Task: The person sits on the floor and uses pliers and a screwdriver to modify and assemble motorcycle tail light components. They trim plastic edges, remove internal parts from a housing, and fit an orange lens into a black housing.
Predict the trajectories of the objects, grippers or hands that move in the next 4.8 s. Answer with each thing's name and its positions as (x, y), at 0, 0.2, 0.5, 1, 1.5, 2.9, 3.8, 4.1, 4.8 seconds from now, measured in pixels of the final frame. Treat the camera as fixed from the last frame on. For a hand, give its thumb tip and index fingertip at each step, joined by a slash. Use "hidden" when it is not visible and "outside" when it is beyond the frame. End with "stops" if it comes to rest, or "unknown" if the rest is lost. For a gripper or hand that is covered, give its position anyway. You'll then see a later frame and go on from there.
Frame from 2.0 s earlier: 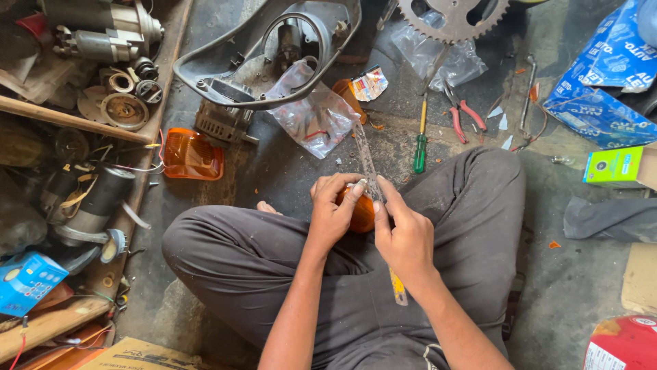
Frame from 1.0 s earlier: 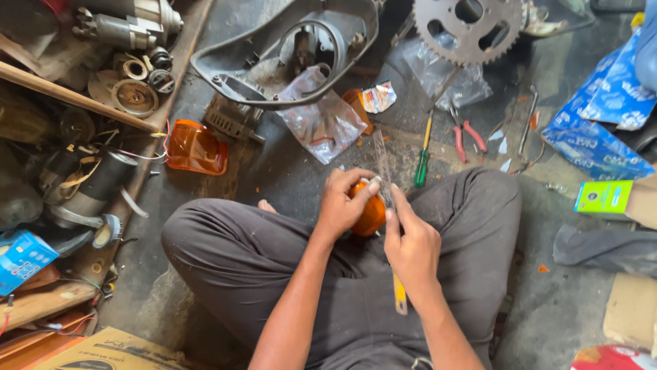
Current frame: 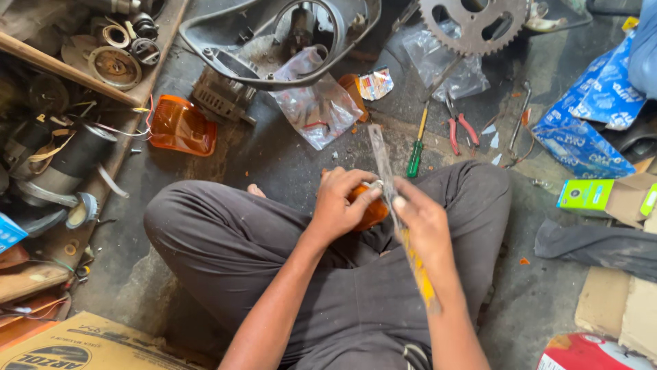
yellow hacksaw blade: (401, 218) (389, 229) (388, 217) (391, 228) (399, 223) (370, 130) stops
orange indicator light with white back: (369, 205) (356, 198) (360, 201) (360, 202) (365, 203) (315, 219) (356, 210) (357, 210) (362, 222)
red-handled pliers: (457, 121) (457, 121) (457, 121) (457, 121) (457, 121) (449, 119) (398, 201) stops
left hand: (375, 192)/(372, 184) (366, 175)/(362, 168) (368, 180)/(366, 172) (362, 181)/(361, 172) (370, 184)/(369, 177) (296, 188)/(317, 180) (352, 184)/(354, 175) (350, 180)/(353, 173) (356, 185)/(357, 179)
right hand: (394, 202)/(389, 182) (386, 210)/(388, 188) (383, 197)/(382, 176) (382, 205)/(378, 184) (396, 206)/(383, 188) (439, 120)/(454, 124) (399, 217)/(407, 200) (400, 218)/(406, 198) (397, 212)/(402, 205)

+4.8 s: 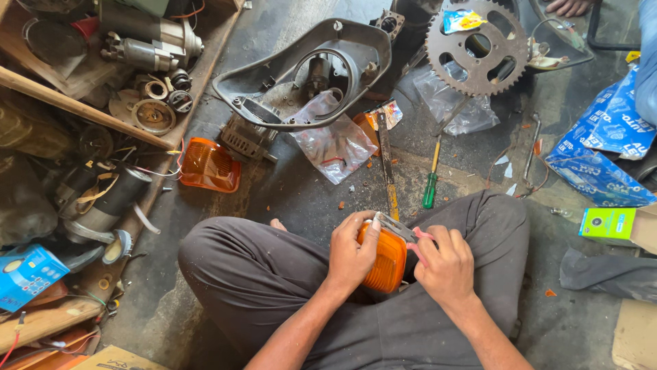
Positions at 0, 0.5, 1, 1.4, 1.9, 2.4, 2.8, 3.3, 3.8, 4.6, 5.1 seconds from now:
orange indicator light with white back: (382, 257) (381, 255) (378, 253) (378, 253) (375, 246) (375, 248) (374, 249) (366, 245) stops
red-handled pliers: (413, 238) (408, 236) (407, 238) (410, 240) (413, 233) (411, 240) (436, 211) (412, 244) (408, 246) (405, 247) (406, 240)
right hand: (416, 246)/(420, 240) (416, 249)/(415, 237) (419, 251)/(410, 242) (425, 256)/(412, 245) (427, 248)/(421, 243) (420, 251)/(414, 248) (434, 247)/(419, 229) (428, 272)/(407, 256) (422, 273)/(400, 258) (416, 270)/(404, 264) (409, 248)/(416, 249)

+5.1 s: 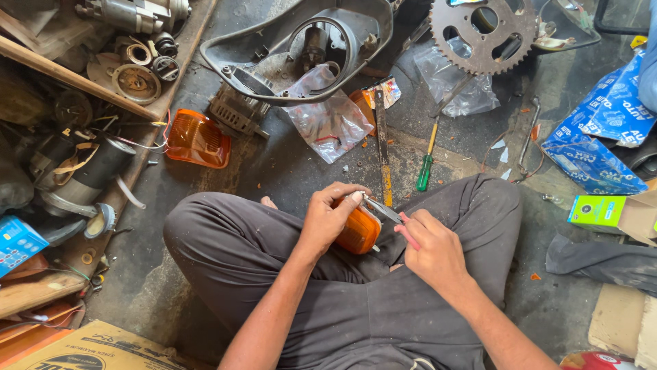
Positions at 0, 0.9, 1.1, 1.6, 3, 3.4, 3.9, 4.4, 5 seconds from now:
orange indicator light with white back: (357, 227) (361, 227) (366, 228) (367, 230) (366, 234) (370, 215) (411, 205) (480, 240) (426, 240)
red-handled pliers: (399, 221) (436, 219) (420, 220) (401, 210) (451, 169) (457, 174) stops
black plastic light housing: (301, 48) (301, 48) (301, 48) (301, 48) (301, 48) (301, 48) (301, 48) (342, 54) (433, 258)
left hand: (359, 195)/(367, 192) (368, 201)/(371, 196) (376, 206)/(377, 199) (378, 211)/(376, 202) (377, 212)/(378, 209) (335, 166)/(378, 166) (313, 76)/(313, 88) (268, 106)/(260, 93) (366, 235)/(365, 187)
right hand: (402, 229)/(410, 230) (447, 241)/(427, 220) (443, 236)/(425, 221) (440, 225)/(435, 210) (452, 173)/(461, 175) (414, 198)/(391, 179) (426, 224)/(416, 202) (495, 256)/(497, 228) (429, 274)/(433, 244)

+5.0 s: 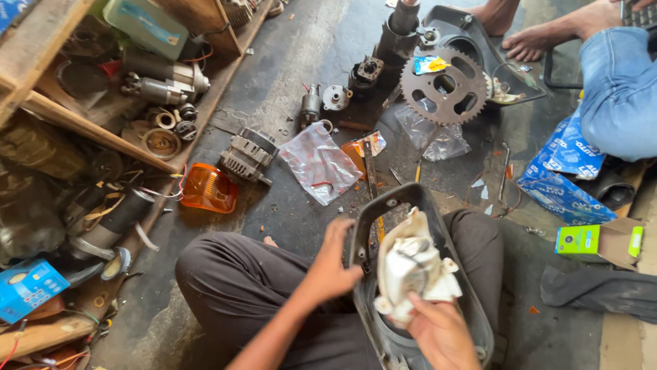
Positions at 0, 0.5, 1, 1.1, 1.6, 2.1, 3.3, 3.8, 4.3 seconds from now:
orange indicator light with white back: (414, 268) (399, 244) (386, 229) (389, 226) (393, 226) (386, 225) (378, 231) (370, 229) (365, 222)
black plastic light housing: (419, 283) (417, 284) (407, 272) (406, 271) (406, 271) (403, 272) (384, 278) (377, 275) (377, 273)
left hand: (358, 264)/(354, 220) (387, 229)/(387, 209) (377, 211)/(369, 202) (373, 210)/(368, 200) (369, 210)/(364, 200) (371, 203)/(370, 184) (374, 202)/(378, 182) (379, 198)/(372, 181) (357, 197)/(356, 179)
right hand: (418, 300)/(420, 272) (399, 268)/(401, 257) (390, 243)/(383, 238) (392, 243)/(388, 238) (392, 247)/(395, 241) (381, 247)/(375, 245) (399, 202)/(398, 190) (392, 198)/(415, 180) (398, 229)/(396, 216)

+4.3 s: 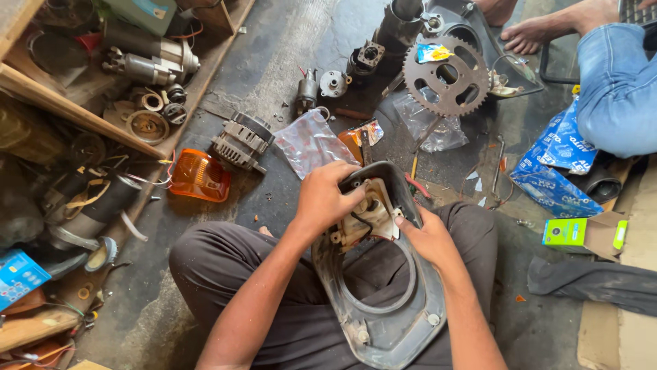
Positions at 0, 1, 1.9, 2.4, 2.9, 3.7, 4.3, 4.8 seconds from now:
orange indicator light with white back: (366, 214) (365, 212) (369, 213) (376, 214) (395, 223) (400, 214) (465, 220) (450, 221)
black plastic light housing: (378, 265) (380, 264) (382, 266) (387, 266) (402, 273) (400, 266) (421, 255) (406, 255)
left hand: (362, 190)/(361, 171) (362, 185)/(357, 172) (364, 191)/(358, 178) (346, 237)/(331, 191) (353, 242)/(349, 232) (432, 267)/(437, 224) (415, 266)/(436, 219) (412, 251)/(415, 223)
right hand: (398, 221)/(396, 208) (397, 217)/(401, 217) (400, 215)/(398, 204) (411, 220)/(409, 218) (442, 231)/(448, 226) (443, 237)/(463, 220) (448, 271)/(482, 247) (431, 270)/(470, 244)

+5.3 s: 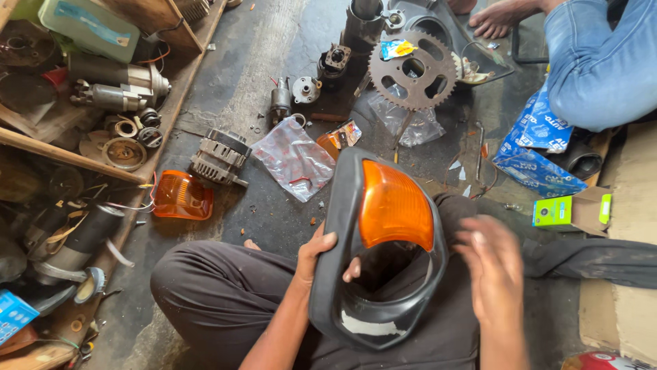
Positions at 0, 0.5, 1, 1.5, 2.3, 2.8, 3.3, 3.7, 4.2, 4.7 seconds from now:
orange indicator light with white back: (395, 208) (403, 219) (416, 254) (414, 212) (394, 197) (402, 208) (403, 213) (392, 192) (441, 221) (410, 240)
black plastic light housing: (378, 250) (392, 248) (392, 256) (382, 235) (366, 230) (366, 238) (370, 239) (346, 228) (393, 246) (377, 275)
left hand: (332, 237)/(352, 216) (327, 252)/(353, 227) (323, 289)/(366, 257) (330, 240)/(363, 198) (334, 217)/(353, 187) (351, 218)/(367, 199) (357, 230)/(374, 205) (337, 215)/(353, 191) (447, 303)/(455, 273) (353, 237)/(356, 193)
right hand: (478, 236)/(483, 217) (477, 251)/(439, 237) (481, 259)/(450, 244) (466, 228)/(438, 213) (417, 213)/(411, 200) (440, 238)/(448, 237) (403, 201)/(414, 168) (416, 247)/(446, 217) (399, 242)/(392, 221) (395, 232)/(372, 219)

